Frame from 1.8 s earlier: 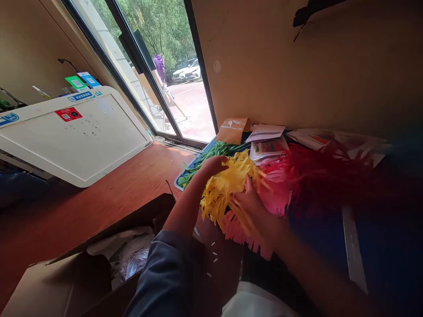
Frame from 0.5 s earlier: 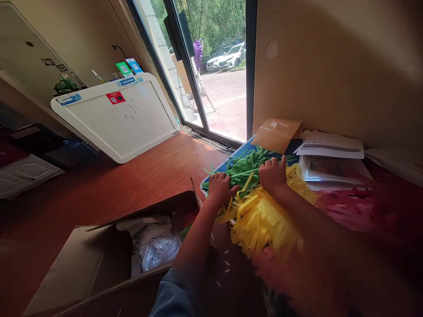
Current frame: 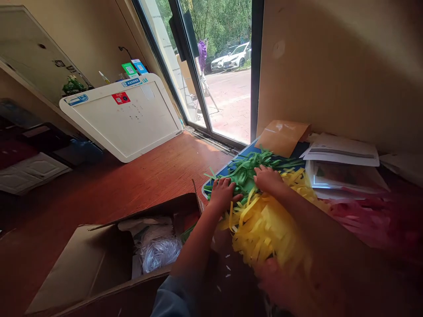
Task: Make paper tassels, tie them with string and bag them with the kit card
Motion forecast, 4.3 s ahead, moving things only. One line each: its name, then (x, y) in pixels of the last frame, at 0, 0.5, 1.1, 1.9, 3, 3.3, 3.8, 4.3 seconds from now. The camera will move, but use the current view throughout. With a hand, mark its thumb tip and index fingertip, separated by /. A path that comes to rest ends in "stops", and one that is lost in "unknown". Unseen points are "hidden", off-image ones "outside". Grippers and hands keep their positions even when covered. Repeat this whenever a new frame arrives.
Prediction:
light green fringed tissue sheet: hidden hidden hidden hidden (243, 178) (245, 174) (245, 168) (249, 153)
left hand: (240, 195)/(235, 185) (250, 190)/(247, 187) (211, 183)/(207, 186) (251, 203)/(248, 194) (279, 211)/(270, 201) (271, 212)/(267, 202) (276, 189)/(283, 193) (266, 173)/(266, 168)
right hand: (254, 175)/(256, 169) (251, 189)/(252, 184) (247, 183)/(247, 178) (247, 181)/(249, 179) (249, 175)/(250, 169) (252, 175)/(256, 171) (258, 158)/(257, 159) (265, 141)/(262, 142)

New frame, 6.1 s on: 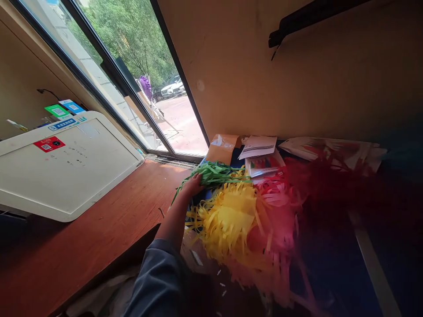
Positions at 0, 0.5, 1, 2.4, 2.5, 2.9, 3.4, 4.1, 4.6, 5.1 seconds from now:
left hand: (204, 182)/(202, 177) (207, 186)/(197, 180) outside (395, 292)/(367, 265) (388, 290)/(364, 264) outside outside/(415, 280) outside outside outside

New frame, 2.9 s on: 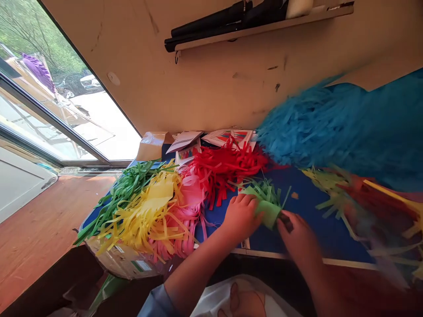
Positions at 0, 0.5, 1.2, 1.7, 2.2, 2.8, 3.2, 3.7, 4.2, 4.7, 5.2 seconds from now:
light green fringed tissue sheet: (266, 208) (262, 204) (258, 202) (262, 200) (283, 170) (267, 200) (245, 193) (248, 201) (259, 220) (276, 235) (270, 217)
left hand: (264, 214)/(264, 204) (259, 211)/(256, 208) (261, 215)/(260, 210) (263, 209)/(262, 202) (272, 186)/(275, 175) (251, 198)/(257, 195) (273, 159)/(271, 167) (260, 197)/(266, 196) (265, 247)/(267, 227) (250, 255)/(264, 233) (260, 244)/(260, 230)
right hand: (280, 218)/(279, 212) (267, 209)/(266, 204) (263, 204)/(263, 211) (272, 208)/(270, 209) (311, 191)/(303, 183) (288, 209)/(286, 202) (250, 208)/(252, 207) (252, 218)/(250, 215) (267, 235)/(266, 219) (294, 248)/(299, 227) (261, 246)/(266, 229)

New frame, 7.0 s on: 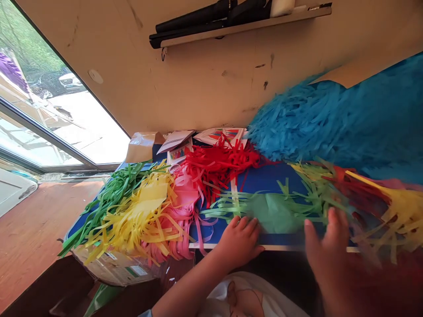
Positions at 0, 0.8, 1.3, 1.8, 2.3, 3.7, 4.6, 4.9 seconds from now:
light green fringed tissue sheet: (271, 213) (265, 212) (261, 211) (271, 215) (263, 213) (261, 228) (256, 221) (257, 221)
left hand: (264, 250)/(260, 226) (203, 225)/(201, 218) (213, 237)/(211, 222) (279, 215)/(279, 203) (259, 196)/(259, 188) (251, 241)/(247, 236) (240, 217)/(238, 217) (246, 220)/(241, 216)
right hand: (301, 221)/(328, 205) (257, 235)/(262, 216) (255, 240)/(259, 217) (251, 243)/(257, 222) (256, 221)/(256, 208) (276, 237)/(272, 242) (269, 214)/(270, 218) (270, 211)/(273, 216)

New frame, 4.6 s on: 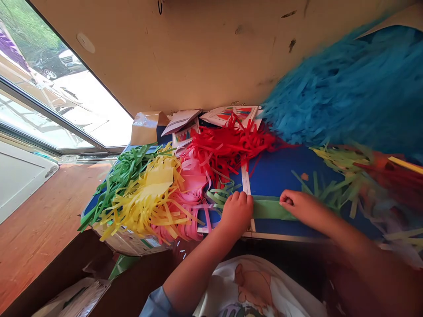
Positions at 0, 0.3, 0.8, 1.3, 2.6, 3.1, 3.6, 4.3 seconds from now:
left hand: (250, 203)/(248, 204) (257, 207)/(251, 203) (245, 199)/(243, 200) (248, 199)/(244, 195) (253, 232)/(254, 225) (257, 214)/(255, 214) (254, 202)/(251, 200) (286, 201)/(273, 205)
right hand: (282, 202)/(283, 206) (284, 199)/(287, 205) (283, 200)/(284, 201) (281, 195)/(279, 195) (289, 239)/(276, 231) (285, 208)/(286, 214) (285, 205)/(292, 216) (287, 203)/(291, 213)

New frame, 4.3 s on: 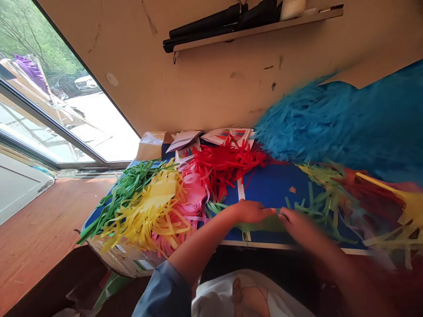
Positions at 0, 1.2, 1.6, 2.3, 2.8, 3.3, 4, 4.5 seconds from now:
left hand: (276, 210)/(266, 216) (247, 215)/(245, 214) (248, 214)/(248, 212) (278, 252)/(259, 219) (262, 256)/(250, 214) (258, 255)/(250, 214) stops
right hand: (279, 215)/(283, 223) (278, 212)/(280, 218) (280, 211)/(283, 211) (283, 209)/(283, 208) (263, 219)/(263, 202) (273, 235)/(284, 210) (301, 230)/(311, 225) unknown

